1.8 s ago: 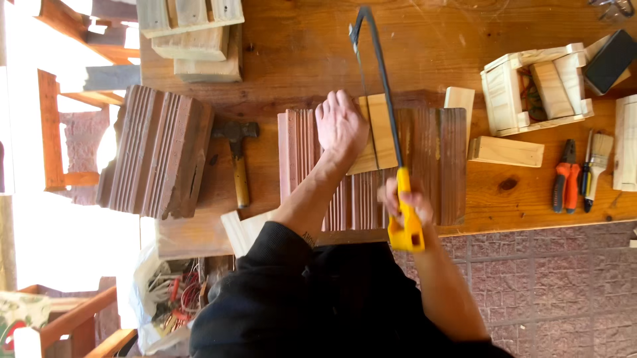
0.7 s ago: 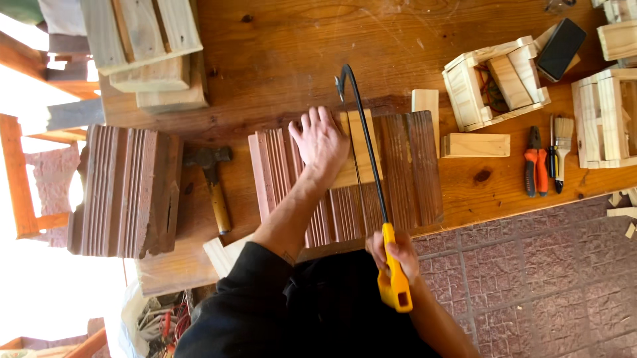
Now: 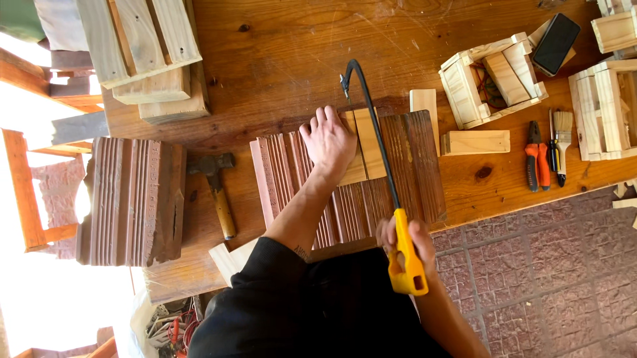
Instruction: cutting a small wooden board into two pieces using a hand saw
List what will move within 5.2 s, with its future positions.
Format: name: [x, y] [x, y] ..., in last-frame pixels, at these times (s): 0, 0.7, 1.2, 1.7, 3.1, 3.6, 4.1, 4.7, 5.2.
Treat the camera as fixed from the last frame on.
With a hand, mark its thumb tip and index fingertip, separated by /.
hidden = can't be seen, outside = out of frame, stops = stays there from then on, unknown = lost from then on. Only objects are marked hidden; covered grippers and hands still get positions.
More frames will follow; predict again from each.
hacksaw with yellow handle: [401, 222] [417, 220] [374, 106] [412, 235] [447, 190] [438, 221] [408, 226] [404, 256] [404, 256]
small square wooden board with saw cut: [359, 147] [360, 147] [358, 146] [361, 146] [360, 145] [351, 144] [346, 168] [380, 173] [378, 183]
left hand: [342, 117]/[336, 120] [339, 131]/[334, 117] [339, 113]/[335, 117] [340, 113]/[334, 118] [342, 114]/[335, 114] [343, 127]/[321, 122] [328, 145]/[323, 143] [361, 194]/[356, 184] [363, 221]/[364, 210]
right hand: [413, 224]/[393, 246] [410, 284]/[413, 262] [366, 151]/[371, 169] [400, 289]/[407, 308] [398, 233]/[403, 242] [420, 253]/[422, 259] [377, 265]/[392, 251] [388, 203]/[383, 211] [384, 220]/[382, 226]

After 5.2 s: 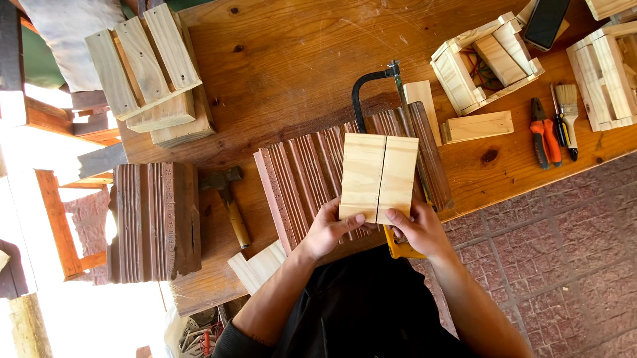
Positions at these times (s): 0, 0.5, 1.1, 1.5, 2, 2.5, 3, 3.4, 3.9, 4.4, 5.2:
hacksaw with yellow handle: [388, 231] [388, 231] [388, 231] [388, 231] [388, 231] [386, 216] [421, 213] [467, 197] [382, 183] [387, 199] [371, 191]
small square wooden board with saw cut: [378, 179] [365, 189] [372, 198] [372, 219] [370, 171] [342, 146] [344, 137] [350, 139] stops
left hand: [367, 216]/[368, 206] [355, 229]/[366, 217] [362, 215]/[342, 190] [366, 217]/[360, 211] [328, 200]/[304, 181] [333, 154]/[328, 156] [336, 150]/[313, 125] [329, 122]/[310, 107] [328, 118]/[321, 121] [324, 115]/[323, 123] [330, 112]/[324, 122]
right hand: [388, 214]/[388, 220] [381, 216]/[383, 224] [382, 224]/[383, 211] [388, 211]/[387, 199] [394, 191]/[395, 169] [392, 256]/[400, 243] [431, 264]/[435, 250] [469, 254]/[464, 255] [388, 235]/[399, 241] [390, 254]/[403, 256] [373, 241]/[385, 250]

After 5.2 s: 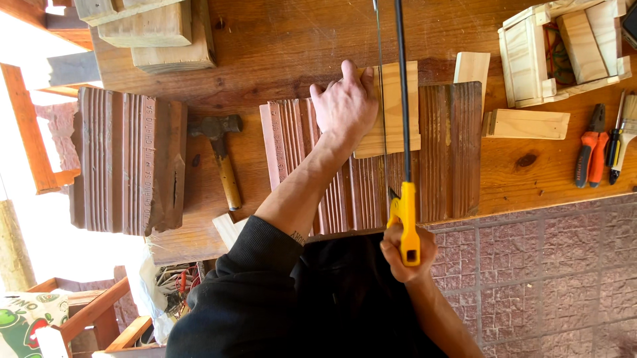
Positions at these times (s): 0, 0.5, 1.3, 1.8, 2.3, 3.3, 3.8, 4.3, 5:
hacksaw with yellow handle: [408, 195] [412, 192] [420, 204] [421, 159] [421, 199] [396, 221] [415, 186] [420, 159] [425, 227]
right hand: [385, 240]/[397, 253] [391, 240]/[398, 247] [400, 253]/[408, 259] [400, 219]/[405, 217] [418, 248]/[402, 227] [380, 264]/[391, 272] [394, 240]/[406, 246] [394, 223]/[402, 228] [400, 274]/[410, 278]

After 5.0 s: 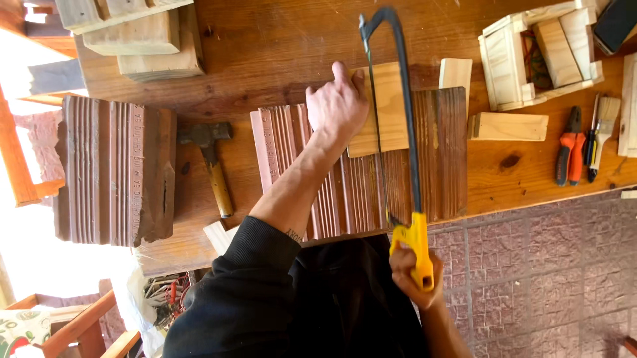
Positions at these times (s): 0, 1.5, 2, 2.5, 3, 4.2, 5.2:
hacksaw with yellow handle: [419, 226] [415, 237] [419, 226] [410, 190] [418, 184] [411, 102] [413, 156]
left hand: [359, 69]/[350, 81] [358, 69]/[350, 84] [362, 74]/[352, 86] [362, 76]/[354, 78] [359, 60]/[355, 70] [357, 64]/[356, 81] [354, 72]/[363, 92]
right hand: [394, 274]/[404, 278] [394, 288]/[405, 295] [396, 273]/[411, 281] [381, 243]/[394, 251] [396, 246]/[401, 252] [386, 167]/[392, 186] [423, 234]/[421, 257]

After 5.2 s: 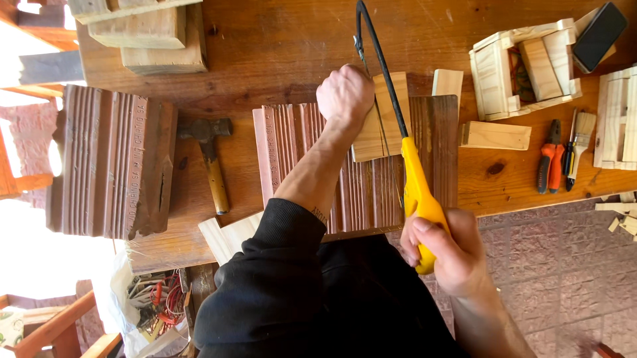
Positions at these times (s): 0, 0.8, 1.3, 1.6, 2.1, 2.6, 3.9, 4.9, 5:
hacksaw with yellow handle: [411, 154] [403, 63] [421, 210] [416, 215] [416, 203] [419, 183] [436, 184] [440, 200] [445, 183]
left hand: [353, 78]/[361, 97] [354, 80]/[361, 91] [350, 75]/[363, 94] [365, 106]/[350, 80] [387, 161]/[361, 115] [384, 150]/[364, 110] [386, 152]/[364, 111] [384, 158]/[362, 116] [385, 157]/[363, 115]
right hand: [419, 227]/[416, 249] [409, 112]/[403, 137] [421, 272]/[413, 287] [415, 281]/[406, 295] [413, 274]/[410, 295] [430, 259]/[425, 285] [447, 256]/[447, 285] [455, 273]/[442, 297] [462, 255]/[451, 285]

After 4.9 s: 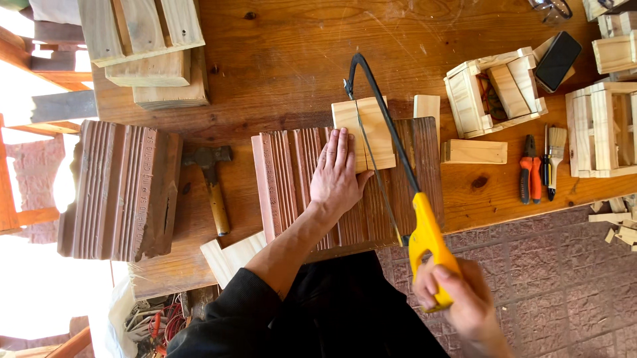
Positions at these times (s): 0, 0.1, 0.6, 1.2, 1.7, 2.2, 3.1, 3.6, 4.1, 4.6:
hacksaw with yellow handle: [423, 207] [424, 190] [383, 128] [426, 200] [367, 119] [404, 199] [386, 188] [380, 119] [378, 176] [383, 180]
right hand: [441, 272]/[433, 297] [444, 253]/[438, 282] [384, 180]/[380, 203] [446, 267]/[439, 297] [369, 166]/[371, 191] [418, 257]/[410, 281] [389, 236]/[386, 258] [387, 165]/[382, 191] [384, 220]/[379, 246] [388, 237]/[382, 266]

